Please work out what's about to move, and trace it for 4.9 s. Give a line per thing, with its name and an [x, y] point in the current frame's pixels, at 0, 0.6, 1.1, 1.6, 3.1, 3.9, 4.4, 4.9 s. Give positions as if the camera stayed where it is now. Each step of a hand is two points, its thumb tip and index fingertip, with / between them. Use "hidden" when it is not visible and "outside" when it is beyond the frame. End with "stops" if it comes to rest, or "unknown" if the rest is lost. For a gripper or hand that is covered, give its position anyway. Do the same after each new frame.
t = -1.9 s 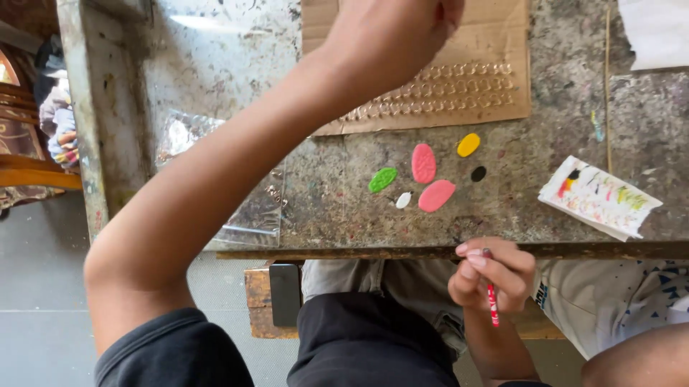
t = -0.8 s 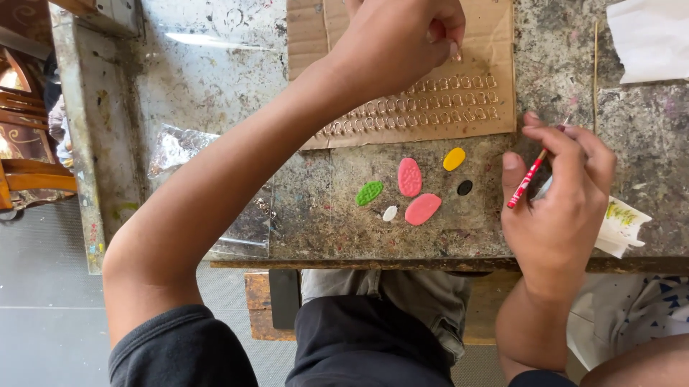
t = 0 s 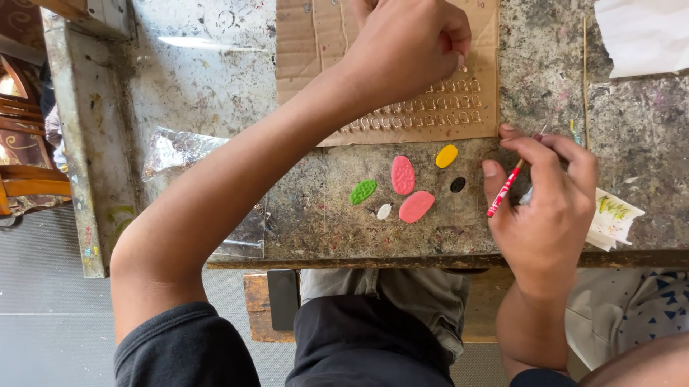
red needle-tipped painting tool: [514, 175] [516, 178] [517, 178] [518, 179] [529, 261] [534, 249] stops
small gold nose clip: [464, 68] [475, 70] [475, 69] [474, 70] [493, 227] [480, 115] [474, 67] [471, 71]
left hand: [442, 56]/[455, 60] [454, 60]/[465, 60] [459, 62]/[463, 62] [458, 62]/[462, 60] [484, 228]/[491, 214] [448, 96]/[440, 114] [454, 43]/[466, 54] [447, 54]/[461, 57]
right hand: [491, 157]/[511, 140] [492, 159]/[510, 142] [492, 161]/[510, 142] [492, 160]/[511, 143] [496, 227]/[507, 223] [514, 216]/[519, 213] [515, 221]/[514, 218] [513, 223]/[514, 218]

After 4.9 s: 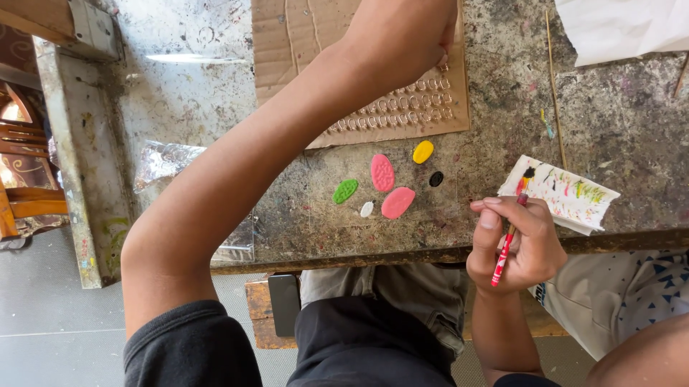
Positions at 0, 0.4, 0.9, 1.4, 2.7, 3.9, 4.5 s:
red needle-tipped painting tool: [509, 236] [508, 236] [507, 242] [571, 236] [491, 246] [488, 251] [490, 253]
left hand: [422, 53]/[435, 54] [422, 51]/[431, 56] [367, 35]/[402, 38] [326, 307]/[333, 301] [218, 274]/[212, 258] [261, 207]/[270, 206] [263, 193]/[254, 186]
right hand: [491, 210]/[492, 206] [493, 209]/[493, 204] [501, 215]/[507, 196] [565, 224]/[583, 231] [510, 240]/[485, 233] [503, 252]/[486, 235] [501, 255]/[490, 235]

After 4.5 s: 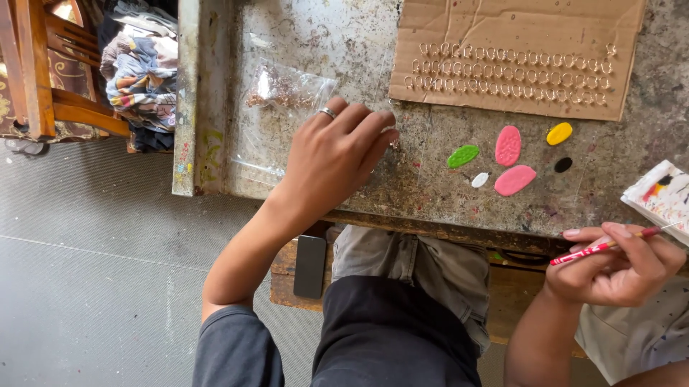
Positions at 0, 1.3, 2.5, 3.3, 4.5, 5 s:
red needle-tipped painting tool: [605, 246] [600, 244] [531, 252] [520, 247] [505, 261] [593, 218]
small gold nose clip: hidden hidden hidden [475, 243] [459, 234] [443, 221]
left hand: [394, 133]/[384, 124] [379, 137]/[372, 140] [431, 205]/[436, 200] [467, 240]/[476, 244] [454, 230]/[455, 230] [434, 217]/[436, 220]
right hand: [615, 251]/[613, 228] [606, 220]/[625, 229] [472, 226]/[498, 220] [473, 238]/[485, 236] [465, 233]/[469, 242] [568, 189]/[582, 203]

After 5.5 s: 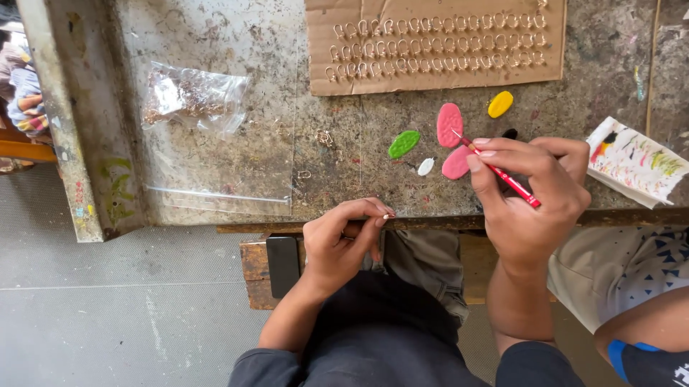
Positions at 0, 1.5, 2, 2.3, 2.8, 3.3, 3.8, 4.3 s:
red needle-tipped painting tool: [497, 171] [445, 233] stops
right hand: [475, 147]/[486, 158] [407, 218]/[416, 221] [404, 217]/[410, 221] stops

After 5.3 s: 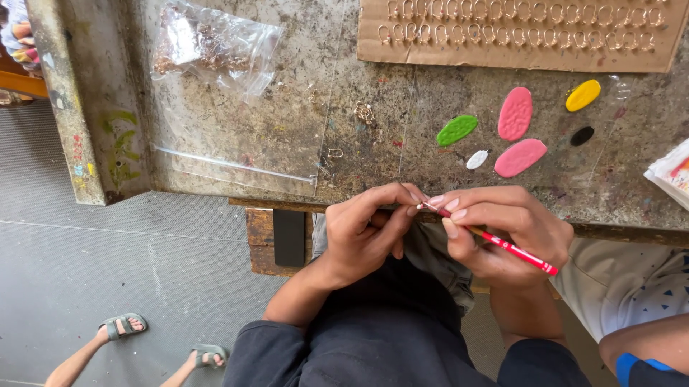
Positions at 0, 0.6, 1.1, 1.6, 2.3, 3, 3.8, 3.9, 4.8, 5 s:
red needle-tipped painting tool: [493, 240] [470, 234] [463, 257] [459, 276] outside [674, 270] [687, 175] [688, 175] outside [548, 264]
small gold nose clip: [420, 206] [420, 221] [420, 252] [417, 262] [415, 237] [418, 230] [423, 222] [424, 223] [423, 220] [422, 218]
left hand: [411, 208]/[410, 204] [419, 220]/[414, 216] [416, 242]/[420, 232] [416, 252]/[416, 234] [409, 232]/[404, 228] [411, 223]/[411, 222] [416, 215]/[415, 216] [416, 216]/[416, 216] [414, 213]/[414, 214] [414, 209]/[419, 210]
right hand: [448, 215]/[459, 217] [439, 206]/[431, 209] [446, 227]/[423, 243] [450, 253]/[416, 252] outside outside/[662, 243] [644, 149]/[633, 148] [642, 146]/[633, 148] [641, 161]/[642, 158] [490, 256]/[492, 251]

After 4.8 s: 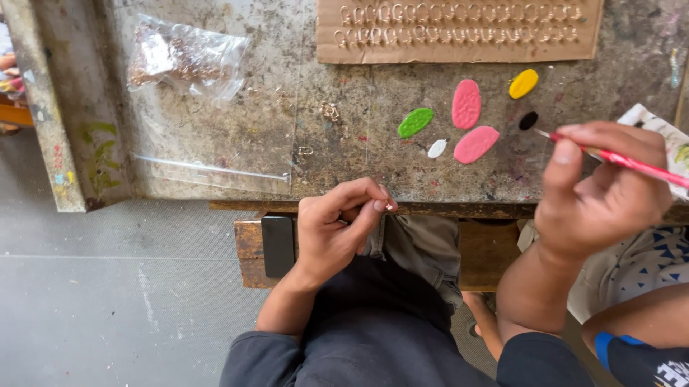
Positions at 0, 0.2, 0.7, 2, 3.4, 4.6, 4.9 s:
red needle-tipped painting tool: [616, 158] [499, 233] [457, 230] [452, 230] [453, 231] [597, 169] [599, 152]
right hand: [571, 135]/[575, 133] [448, 231]/[450, 227] [411, 213]/[417, 217] [409, 217]/[415, 215] [407, 219]/[414, 217] [552, 151]/[567, 149] [548, 129]/[556, 133]

